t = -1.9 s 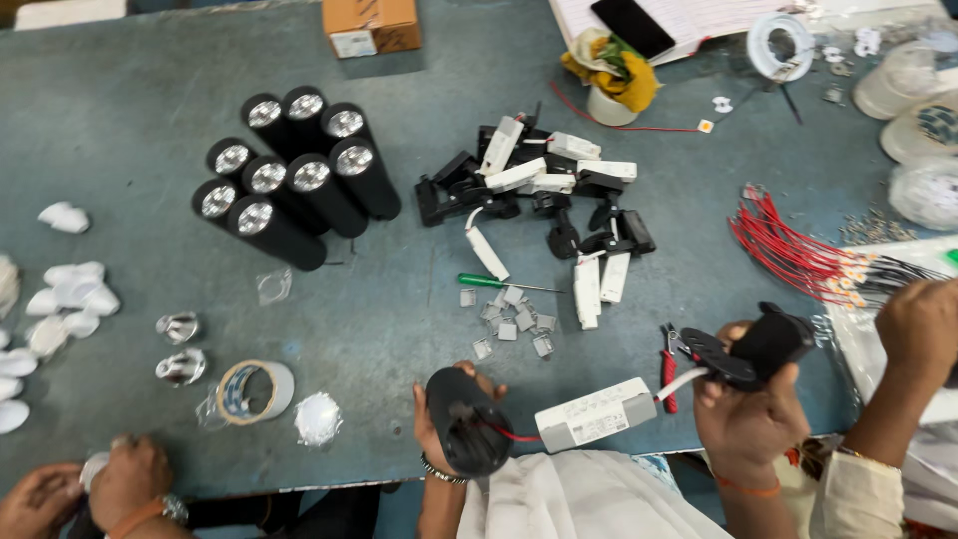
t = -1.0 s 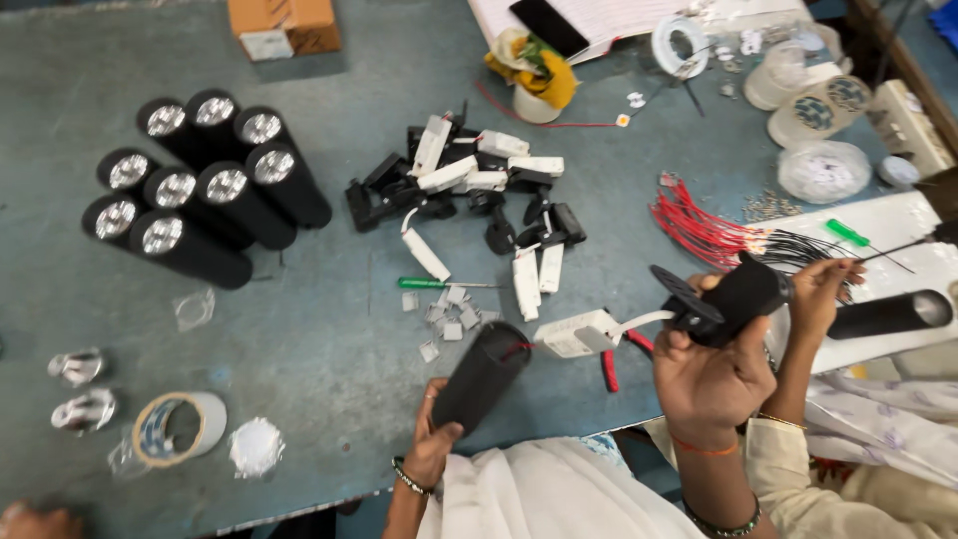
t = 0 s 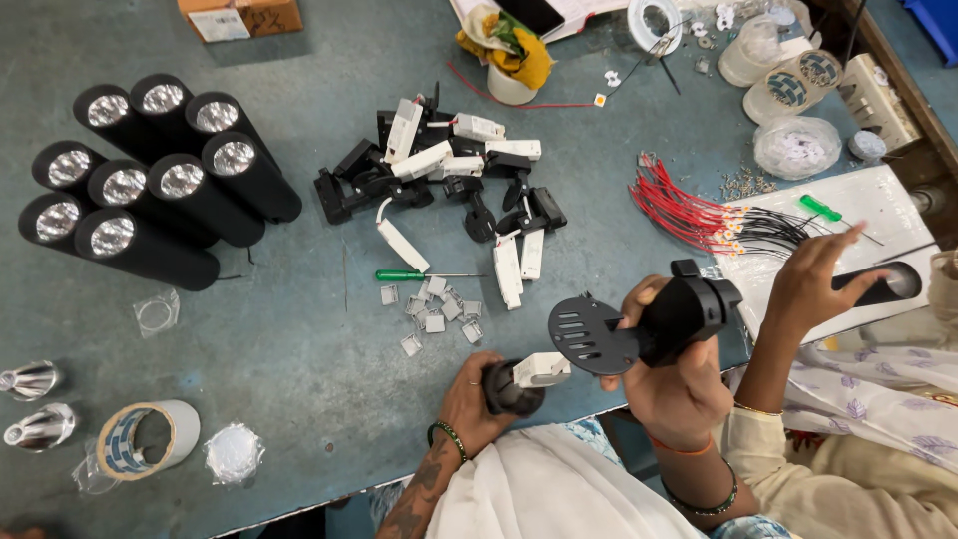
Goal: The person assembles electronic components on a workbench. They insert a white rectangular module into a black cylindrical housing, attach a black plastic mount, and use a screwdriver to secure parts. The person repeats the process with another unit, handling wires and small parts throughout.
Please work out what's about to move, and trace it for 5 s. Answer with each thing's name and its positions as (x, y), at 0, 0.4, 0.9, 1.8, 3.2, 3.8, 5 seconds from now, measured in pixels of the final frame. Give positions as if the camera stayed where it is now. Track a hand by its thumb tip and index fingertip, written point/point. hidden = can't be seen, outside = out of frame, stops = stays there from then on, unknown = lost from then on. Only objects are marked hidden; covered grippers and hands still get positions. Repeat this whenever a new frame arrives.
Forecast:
black cylindrical housing: (510, 388) (511, 398) (520, 400) (517, 407) (505, 406) (505, 401) (535, 352)
white rectangular driver module: (542, 370) (531, 377) (530, 374) (539, 376) (510, 397) (516, 403) (540, 349)
black mount with round vented cap: (650, 322) (639, 330) (645, 351) (664, 335) (576, 359) (567, 378) (594, 379)
left hand: (517, 413)/(496, 357) (504, 402)/(482, 379) (497, 390)/(512, 371) (503, 390)/(508, 367) (513, 419)/(506, 375) (513, 423)/(515, 403) (554, 381)/(526, 346)
right hand: (707, 348)/(643, 295) (693, 362)/(637, 308) (678, 407)/(671, 330) (700, 373)/(670, 308) (602, 387)/(602, 332) (582, 404)/(584, 358) (568, 411)/(603, 378)

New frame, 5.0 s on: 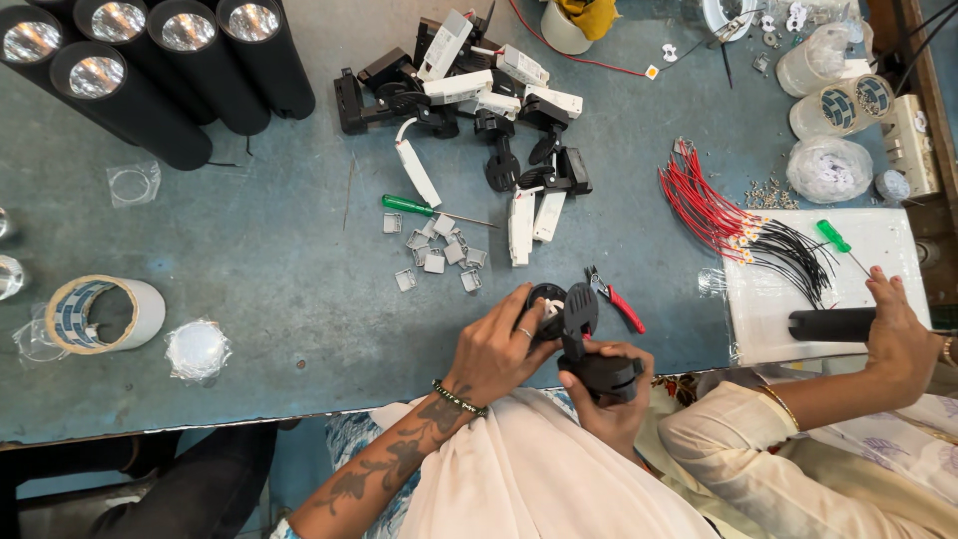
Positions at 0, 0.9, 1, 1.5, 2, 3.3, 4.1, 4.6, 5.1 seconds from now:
black cylindrical housing: (543, 311) (551, 322) (551, 323) (551, 320) (544, 323) (513, 348) (528, 358) (525, 357) (538, 341)
white rectangular driver module: (549, 310) hidden hidden hidden hidden (509, 340) hidden hidden hidden
black mount with round vented cap: (596, 350) (584, 345) (585, 349) (582, 339) (581, 339) (584, 358) (606, 361) (614, 380) (618, 376)
left hand: (555, 344)/(536, 303) (555, 347)/(571, 295) (555, 347)/(569, 299) (562, 345)/(558, 298) (559, 351)/(558, 293) (516, 356)/(502, 332) (500, 350)/(512, 310) (507, 353)/(509, 340) (507, 340)/(513, 305)
right hand: (562, 376)/(606, 351) (553, 373)/(597, 349) (550, 378)/(593, 353) (557, 371)/(591, 355) (552, 368)/(583, 353) (563, 383)/(581, 354) (876, 306)/(890, 310) (877, 306)/(897, 306) (880, 304)/(899, 306)

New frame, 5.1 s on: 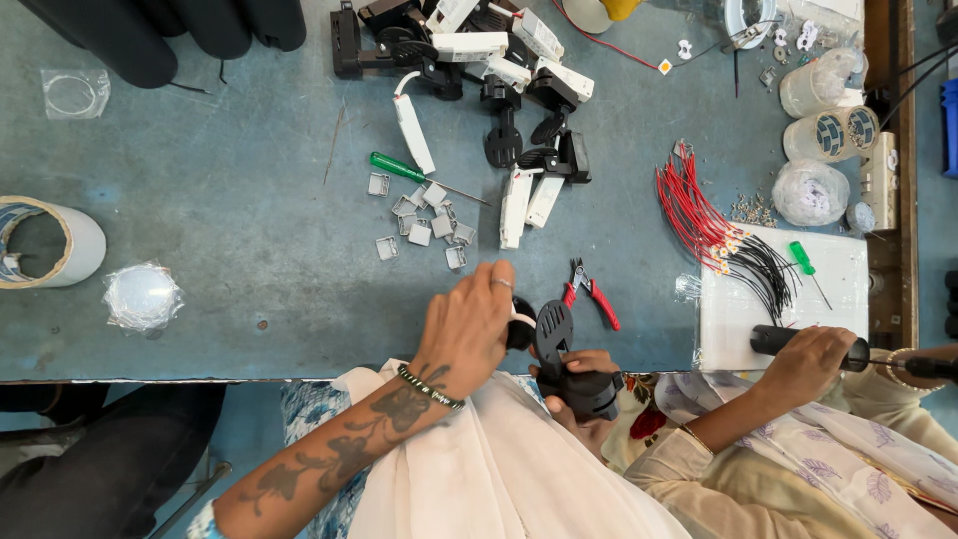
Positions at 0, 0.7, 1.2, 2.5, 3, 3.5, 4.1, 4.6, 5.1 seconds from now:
black cylindrical housing: (518, 326) (516, 309) (517, 311) (507, 343) (505, 343) (506, 350) (499, 343) (496, 336) (492, 337)
black mount with round vented cap: (573, 367) (551, 349) (563, 338) (550, 360) (551, 360) (552, 372) (546, 379) (544, 365) (543, 369)
left hand: (485, 321)/(497, 286) (501, 302)/(502, 276) (503, 305)/(499, 279) (508, 375)/(529, 334) (516, 375)/(531, 333) (507, 369)/(537, 333) (520, 360)/(533, 345) (517, 381)/(522, 320) (514, 381)/(524, 313)
right hand: (818, 328)/(833, 332) (523, 378)/(550, 354) (538, 370)/(554, 338) (526, 383)/(550, 341) (525, 381)/(554, 331) (526, 385)/(545, 348) (507, 386)/(537, 354) (520, 382)/(539, 352) (532, 378)/(536, 354)

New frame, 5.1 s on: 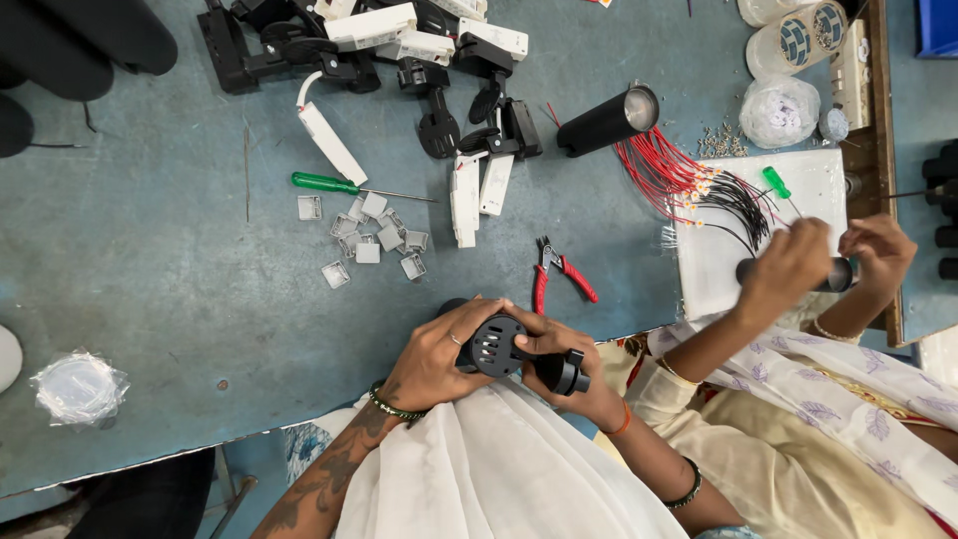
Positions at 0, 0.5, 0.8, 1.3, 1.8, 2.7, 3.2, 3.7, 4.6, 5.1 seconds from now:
black cylindrical housing: (472, 334) (473, 332) (472, 330) (461, 335) (469, 342) (462, 325) (464, 324) (461, 325) (444, 330) (560, 251)
black mount with round vented cap: (530, 356) (532, 356) (532, 353) (504, 357) (505, 362) (510, 356) (511, 359) (504, 353) (502, 348) (652, 270)
left hand: (503, 373)/(499, 304) (495, 354)/(490, 341) (497, 366)/(496, 334) (473, 364)/(482, 323) (469, 367)/(480, 329) (476, 357)/(478, 329) (476, 361)/(479, 330) (474, 356)/(470, 318) (464, 360)/(420, 282) (432, 349)/(379, 275)
right hand: (521, 366)/(520, 344) (516, 373)/(520, 343) (543, 385)/(527, 320) (495, 338)/(473, 293) (491, 345)/(479, 307) (487, 338)/(469, 290) (484, 337)/(475, 292) (523, 294)/(505, 259) (472, 360)/(496, 294) (576, 256)/(632, 217)

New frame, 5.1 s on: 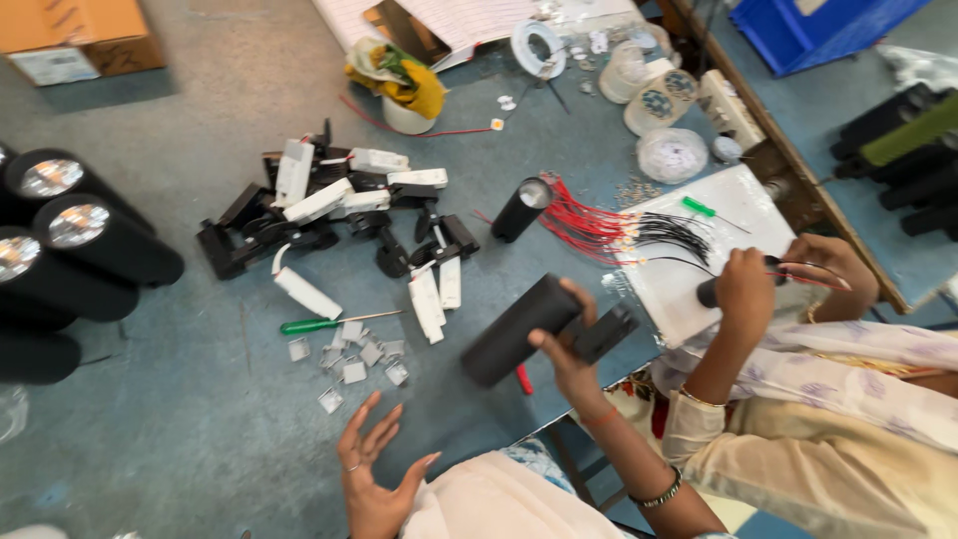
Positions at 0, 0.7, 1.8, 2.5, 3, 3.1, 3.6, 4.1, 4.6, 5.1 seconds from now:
black cylindrical housing: (518, 331) (580, 254) stops
black mount with round vented cap: (590, 322) (609, 260) stops
black cylindrical housing: (109, 241) (109, 241) (109, 241) (109, 241) (131, 223) (139, 230) (217, 401) (317, 452) (327, 451) (339, 448)
left hand: (433, 459)/(365, 407) (417, 441)/(372, 399) (401, 410)/(390, 399) (224, 304)/(199, 296) (160, 223)/(69, 176) (171, 232)/(87, 179) (124, 440)/(137, 415) (265, 482)/(288, 462) (276, 491)/(275, 477) (291, 491)/(294, 477)
right hand: (528, 332)/(562, 283) (564, 261)/(614, 228) (624, 293)/(651, 276) (482, 391)/(489, 386) (415, 392)/(427, 384) (415, 383)/(425, 377) (417, 401)/(418, 328) (382, 417)/(371, 402) (386, 437)/(376, 428) (412, 396)/(405, 401)

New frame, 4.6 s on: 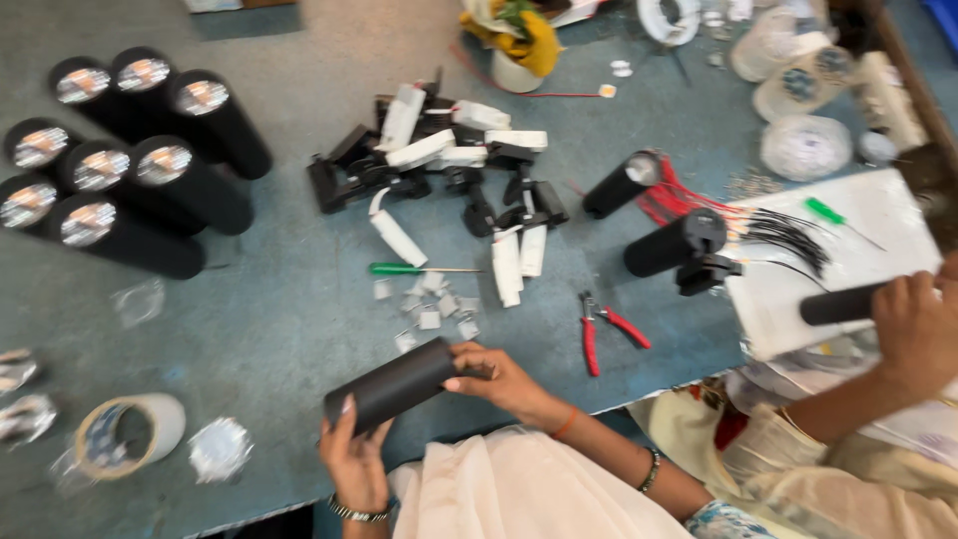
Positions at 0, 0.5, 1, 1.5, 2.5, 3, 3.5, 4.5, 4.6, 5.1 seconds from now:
black cylindrical housing: (392, 385) (399, 386) (398, 393) (388, 403) (383, 406) (379, 408) (369, 412) (364, 407) (362, 407) (367, 399)
white rectangular driver module: (507, 269) (507, 269) (507, 269) (507, 269) (529, 233) (520, 323) (491, 382) (477, 365) (475, 365) (466, 369)
black mount with round vented cap: (539, 205) (539, 205) (539, 205) (539, 205) (563, 253) (576, 277) (556, 303) (557, 309) stops
left hand: (342, 409)/(342, 396) (354, 412)/(357, 400) (355, 415)/(344, 404) (447, 398)/(436, 366) (461, 384)/(465, 350) (460, 373)/(464, 359) (450, 367)/(452, 348) (430, 348)/(427, 336) (428, 350)/(423, 332) (435, 387)/(436, 373)
right hand: (446, 385)/(438, 374) (474, 352)/(467, 356) (473, 356)/(463, 363) (470, 368)/(465, 354) (539, 230)/(538, 206) (538, 312)/(532, 296) (503, 386)/(493, 357) (485, 380)/(481, 348) (480, 381)/(473, 350) (465, 362)/(461, 361)

